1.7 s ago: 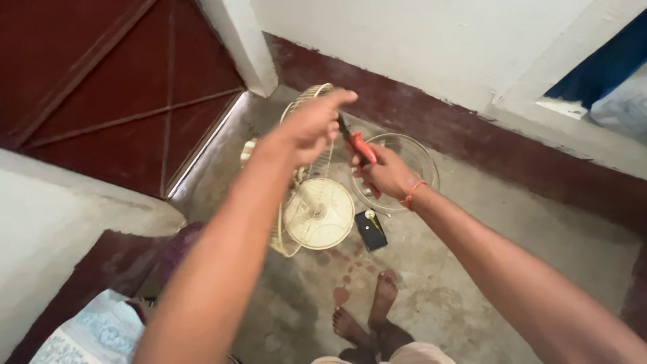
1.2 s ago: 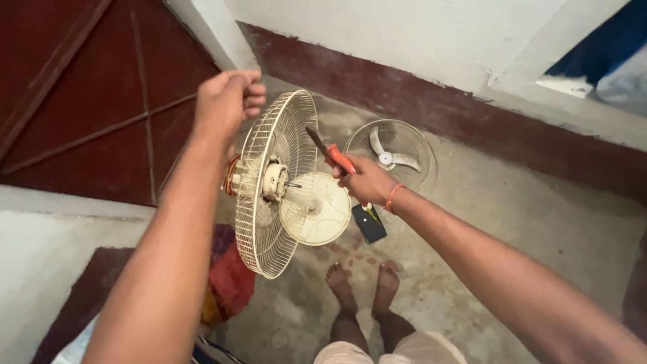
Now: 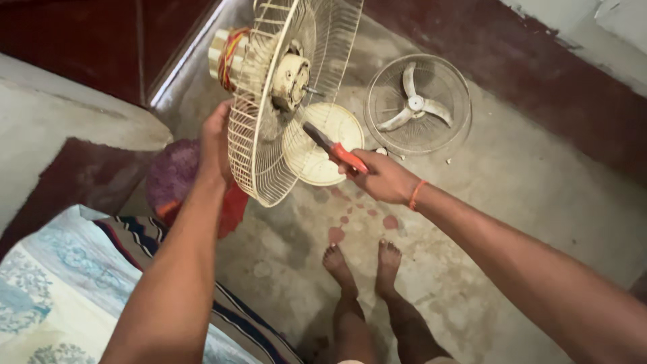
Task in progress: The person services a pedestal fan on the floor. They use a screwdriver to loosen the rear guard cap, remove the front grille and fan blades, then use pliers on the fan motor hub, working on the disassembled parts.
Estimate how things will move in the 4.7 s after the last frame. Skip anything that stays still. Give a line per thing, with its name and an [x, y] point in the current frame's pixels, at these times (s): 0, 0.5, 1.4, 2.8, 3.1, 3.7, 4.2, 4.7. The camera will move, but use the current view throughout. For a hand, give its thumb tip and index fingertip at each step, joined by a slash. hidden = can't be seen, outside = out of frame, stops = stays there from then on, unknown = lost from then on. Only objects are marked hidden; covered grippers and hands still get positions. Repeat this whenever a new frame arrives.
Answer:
red-handled pliers: [342, 154] [327, 131] [328, 132] [328, 125] [329, 127] [329, 122] [335, 149] [332, 141]
left hand: [233, 99]/[249, 93] [255, 106]/[278, 108] [264, 109]/[283, 105] stops
right hand: [353, 176]/[341, 171] [348, 155]/[334, 147] [349, 158]/[332, 145] [353, 147]/[348, 127] [343, 148]/[352, 135] [334, 132]/[351, 112] [355, 172]/[337, 159] [338, 157]/[326, 151]

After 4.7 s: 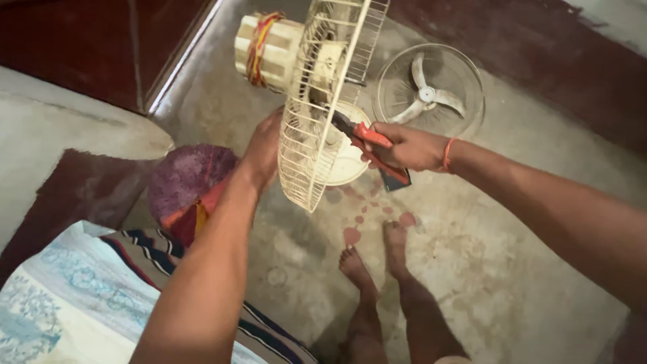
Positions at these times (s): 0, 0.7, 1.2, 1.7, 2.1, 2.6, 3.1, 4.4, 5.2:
red-handled pliers: [363, 136] [357, 124] [355, 120] [357, 122] [358, 110] [362, 130] [361, 127] [362, 129] [358, 135]
right hand: [371, 154]/[356, 149] [379, 150]/[364, 139] [380, 144]/[365, 133] [382, 146]/[374, 134] [379, 129]/[368, 110] [393, 158]/[367, 149] [389, 148]/[354, 133] [396, 154]/[357, 138] [381, 165]/[355, 148]

